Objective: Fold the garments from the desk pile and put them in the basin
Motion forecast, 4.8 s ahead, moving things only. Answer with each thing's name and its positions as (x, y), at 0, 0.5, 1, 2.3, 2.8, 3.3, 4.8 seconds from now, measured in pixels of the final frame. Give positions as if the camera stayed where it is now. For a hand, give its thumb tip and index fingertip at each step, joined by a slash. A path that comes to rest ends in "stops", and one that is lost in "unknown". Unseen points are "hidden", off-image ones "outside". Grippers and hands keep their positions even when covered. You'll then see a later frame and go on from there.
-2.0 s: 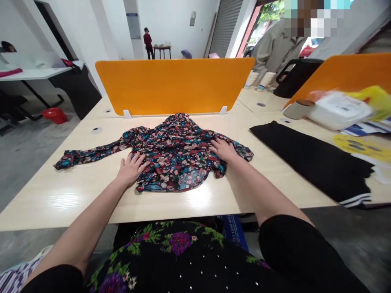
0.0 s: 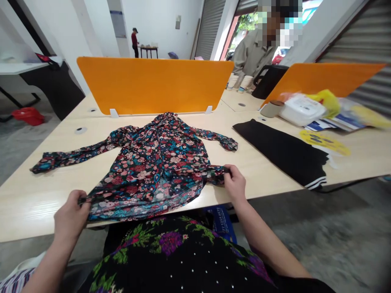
left hand: (90, 199)/(86, 199) (109, 203)/(109, 193) (144, 190)/(146, 192) (159, 197)/(161, 183) (146, 194)/(146, 187) (103, 221)/(105, 212) (122, 166)/(114, 156)
right hand: (224, 173)/(221, 169) (206, 179)/(203, 170) (187, 180)/(185, 186) (243, 192)/(242, 193) (207, 193)/(205, 192) (174, 208)/(174, 214) (186, 156)/(186, 147)

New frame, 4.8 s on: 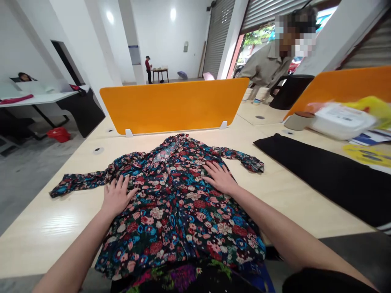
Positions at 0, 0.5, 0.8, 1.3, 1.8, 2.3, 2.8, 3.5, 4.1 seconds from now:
left hand: (135, 189)/(128, 176) (155, 170)/(149, 173) (146, 147)/(146, 151) (150, 157)/(146, 149) (154, 155)/(154, 151) (164, 159)/(159, 150) (160, 157)/(161, 152) (163, 152)/(160, 146) (151, 168)/(149, 159)
right hand: (203, 177)/(202, 166) (179, 178)/(178, 178) (179, 177)/(179, 180) (180, 178)/(178, 179) (181, 168)/(180, 173) (186, 142)/(189, 141) (173, 128)/(170, 129) (175, 147)/(178, 141) (183, 164)/(184, 155)

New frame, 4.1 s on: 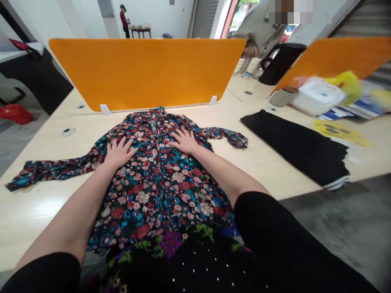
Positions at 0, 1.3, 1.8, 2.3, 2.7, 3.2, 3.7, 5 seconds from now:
dark floral long-sleeved blouse: (158, 167) (161, 175) (160, 172) (162, 168) (162, 167) (163, 167) (163, 168) hidden
left hand: (135, 151)/(132, 141) (157, 251)/(159, 252) (137, 230)/(139, 207) (171, 168)/(169, 156) (169, 170)/(169, 157) (169, 170)/(168, 158) (170, 170)/(169, 158) (169, 142)/(167, 133)
right hand: (169, 145)/(171, 136) (181, 246)/(167, 242) (198, 204)/(194, 185) (237, 133)/(238, 132) (266, 124)/(264, 116) (251, 95)/(241, 98) (195, 135)/(195, 135) unknown

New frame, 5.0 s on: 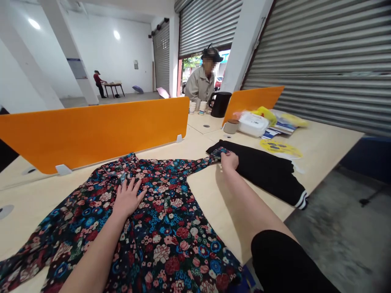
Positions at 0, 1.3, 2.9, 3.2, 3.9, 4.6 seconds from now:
dark floral long-sleeved blouse: hidden (133, 214) (132, 214) (133, 215) (134, 229) (136, 230)
left hand: (143, 193)/(141, 181) (141, 193)/(141, 184) (142, 192)/(141, 184) (143, 192)/(140, 181) (145, 196)/(142, 196) (115, 184)/(115, 183)

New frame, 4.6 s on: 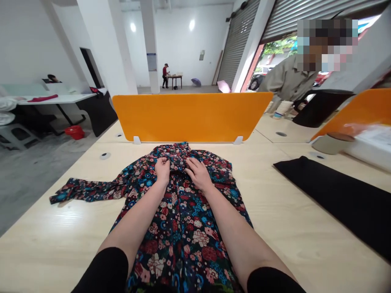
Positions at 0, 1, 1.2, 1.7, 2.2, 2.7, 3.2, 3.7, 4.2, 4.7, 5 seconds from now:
left hand: (169, 160)/(169, 159) (83, 159)/(96, 158) (107, 136)/(117, 133) (155, 164)/(156, 160) (142, 161)/(142, 161) (159, 178)/(160, 169) (157, 172)/(159, 167) (160, 174)/(159, 164) (151, 178)/(148, 167) (151, 175)/(148, 165) (144, 219)/(148, 201)
right hand: (187, 168)/(184, 161) (178, 177)/(176, 171) (181, 170)/(180, 165) (197, 160)/(196, 159) (206, 159)/(205, 157) (215, 163)/(220, 157) (193, 168)/(188, 165) (190, 166)/(193, 160) (195, 171)/(198, 163) (200, 171)/(204, 162) (213, 203)/(212, 189)

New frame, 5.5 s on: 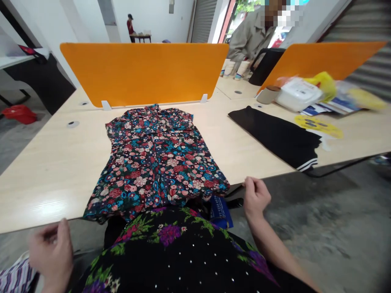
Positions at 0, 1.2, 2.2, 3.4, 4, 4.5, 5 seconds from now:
dark floral long-sleeved blouse: (156, 159) (157, 177) (155, 144) (154, 142) (155, 159) (160, 161) (159, 164)
left hand: (71, 218)/(66, 224) (72, 238)/(72, 216) (120, 154)/(110, 154) (113, 164)/(110, 154) (102, 173)/(106, 173) (97, 151)/(99, 155) (103, 136)/(104, 141)
right hand: (247, 178)/(243, 181) (251, 201)/(239, 191) (183, 157)/(182, 143) (192, 150)/(183, 145) (183, 160)/(179, 157) (141, 190)/(130, 179) (142, 187)/(134, 177)

